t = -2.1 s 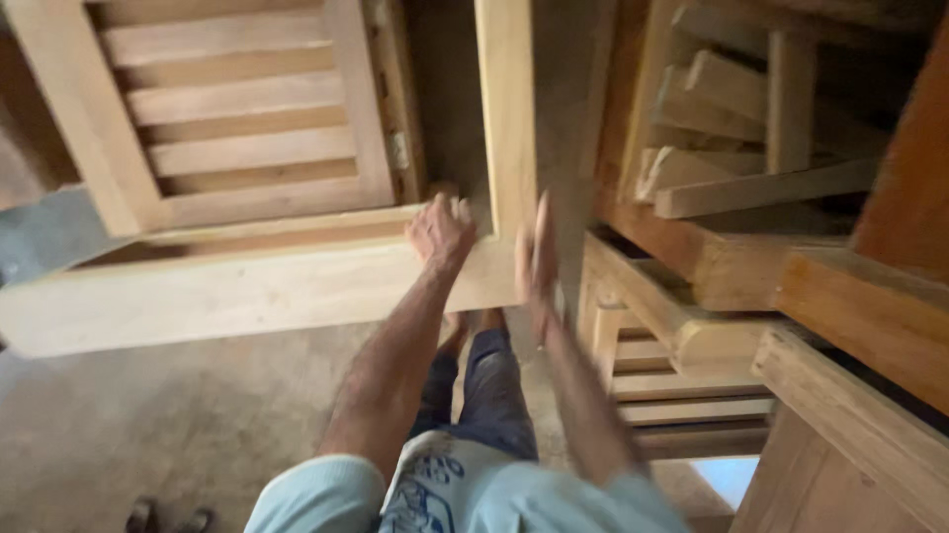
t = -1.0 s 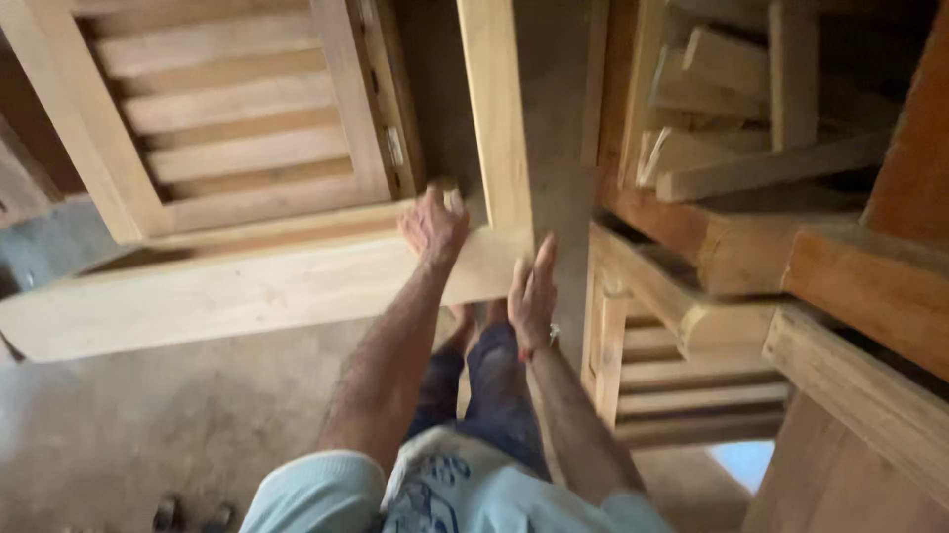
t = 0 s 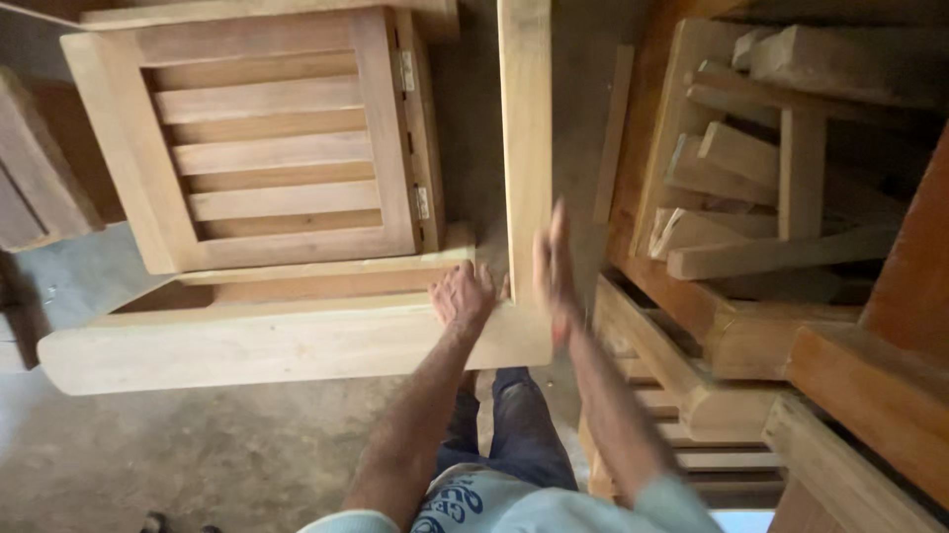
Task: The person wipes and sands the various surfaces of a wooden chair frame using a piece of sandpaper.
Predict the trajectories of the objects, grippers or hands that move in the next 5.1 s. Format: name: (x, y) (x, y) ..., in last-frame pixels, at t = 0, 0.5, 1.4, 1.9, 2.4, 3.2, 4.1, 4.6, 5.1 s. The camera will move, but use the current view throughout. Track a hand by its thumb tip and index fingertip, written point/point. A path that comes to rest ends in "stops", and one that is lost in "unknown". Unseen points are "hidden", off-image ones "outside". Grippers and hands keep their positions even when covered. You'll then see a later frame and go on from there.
left hand: (488, 268)/(472, 275) (493, 270)/(473, 270) (491, 258)/(472, 260) (484, 266)/(471, 271) (475, 327)/(462, 310) (404, 455)/(393, 443) (433, 272)/(403, 275) (437, 282)/(416, 284) (437, 277)/(417, 276)
right hand: (539, 222)/(564, 189) (526, 107)/(568, 64) (537, 129)/(565, 83) unknown

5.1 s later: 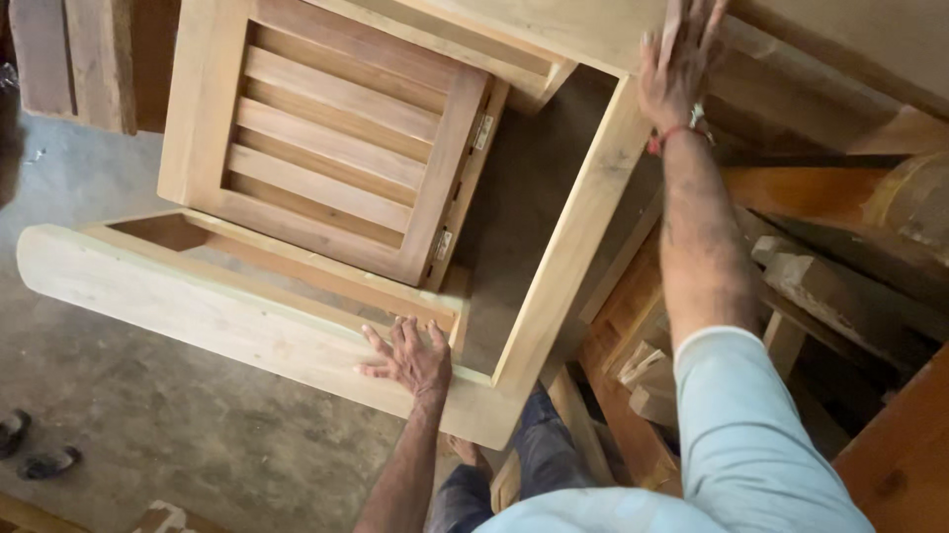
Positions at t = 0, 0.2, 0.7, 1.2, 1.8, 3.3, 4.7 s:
small reddish-brown piece of sandpaper: hidden hidden hidden hidden hidden (359, 476) (444, 422)
left hand: (433, 327)/(415, 317) (435, 325)/(415, 319) (443, 335)/(425, 318) outside (386, 501)/(385, 491) (365, 500)/(374, 464) (472, 432)/(435, 415)
right hand: (648, 38)/outside (619, 111)/(653, 60) (470, 459)/(471, 417) (464, 489)/(469, 470) (418, 480)/(418, 455) (376, 442)/(379, 445) (522, 331)/(521, 321)

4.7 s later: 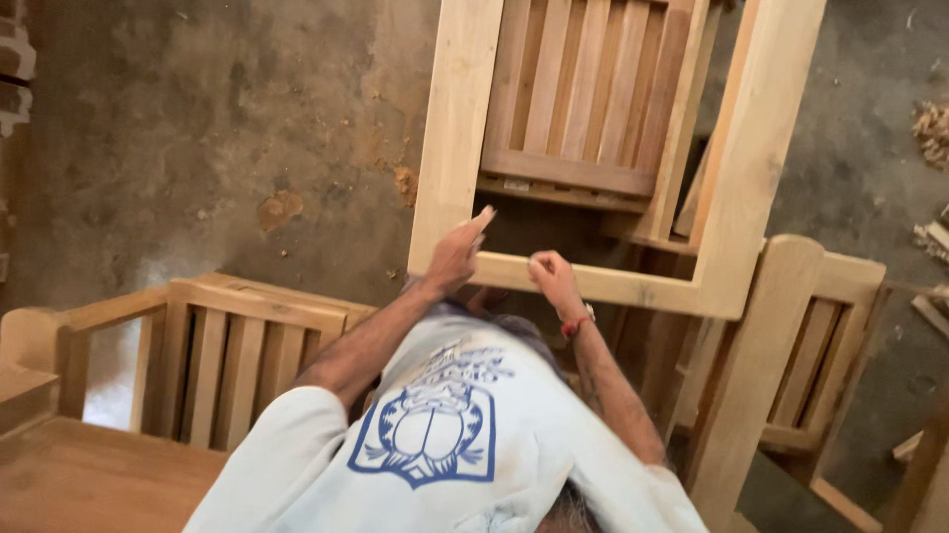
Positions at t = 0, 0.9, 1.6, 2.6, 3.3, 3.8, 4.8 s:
left hand: (477, 242)/(488, 211) (470, 129)/(457, 95) (465, 204)/(454, 170) (417, 197)/(427, 191) (430, 190)/(418, 169) (470, 213)/(470, 177) outside
right hand: (532, 261)/(533, 259) (549, 232)/(558, 239) stops

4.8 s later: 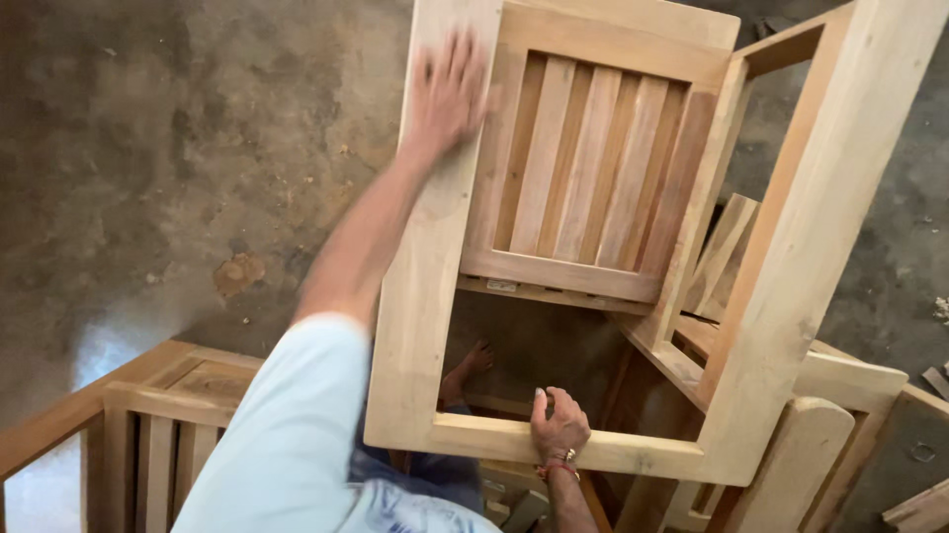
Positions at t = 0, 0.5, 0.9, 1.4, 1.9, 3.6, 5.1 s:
left hand: (495, 107)/(479, 53) (479, 208)/(473, 155) unknown

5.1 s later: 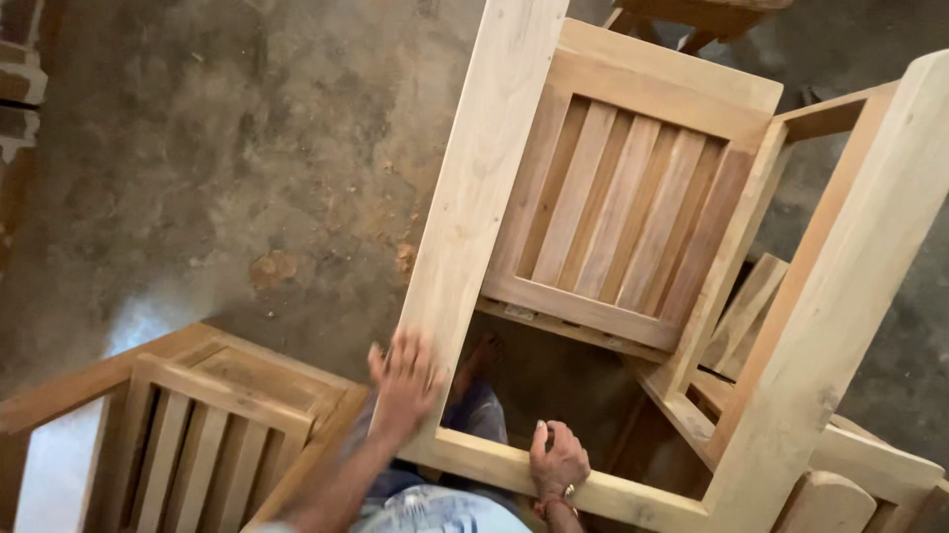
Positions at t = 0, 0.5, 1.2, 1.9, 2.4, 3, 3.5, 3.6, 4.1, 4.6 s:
left hand: (448, 347)/(429, 314) (436, 300)/(414, 259) (464, 401)/(444, 370) (468, 386)/(462, 354) (470, 363)/(457, 333) (452, 331)/(435, 293) (440, 294)/(422, 260) (424, 344)/(403, 310) (465, 130)/(442, 86) (422, 270)/(402, 227)

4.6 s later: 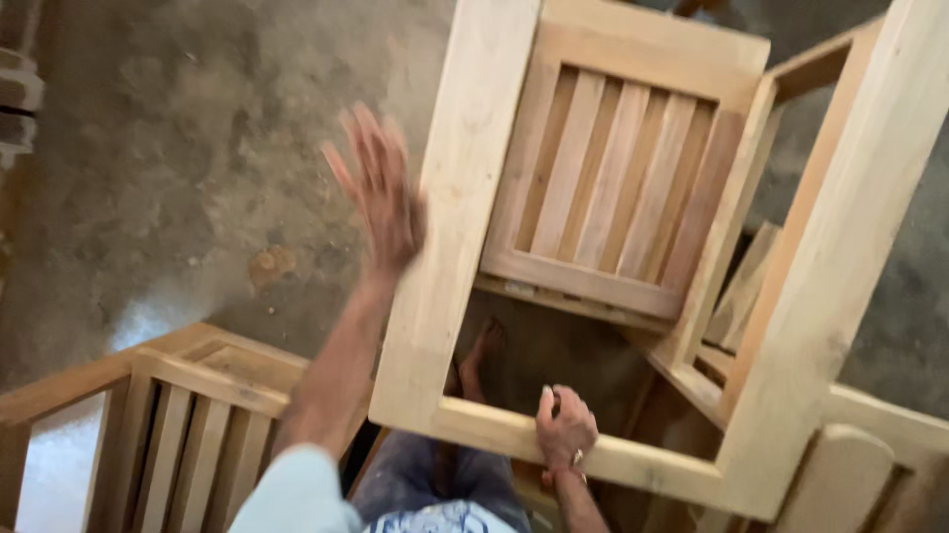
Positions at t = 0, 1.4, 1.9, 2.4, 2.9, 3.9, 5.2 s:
small reddish-brown piece of sandpaper: hidden (432, 148) (475, 208) hidden hidden hidden (208, 305)
left hand: (419, 193)/(396, 144) (469, 176)/(455, 134) (506, 216)/(501, 180) (475, 321)/(475, 286) (463, 384)/(464, 345) (417, 425)/(432, 395) (194, 296)/(225, 290)
right hand: (548, 387)/(552, 387) (546, 377)/(550, 379) (545, 381)/(549, 383) (542, 383)/(548, 383) (539, 383)/(545, 386) (537, 393)/(545, 392) (343, 376)/(360, 366)

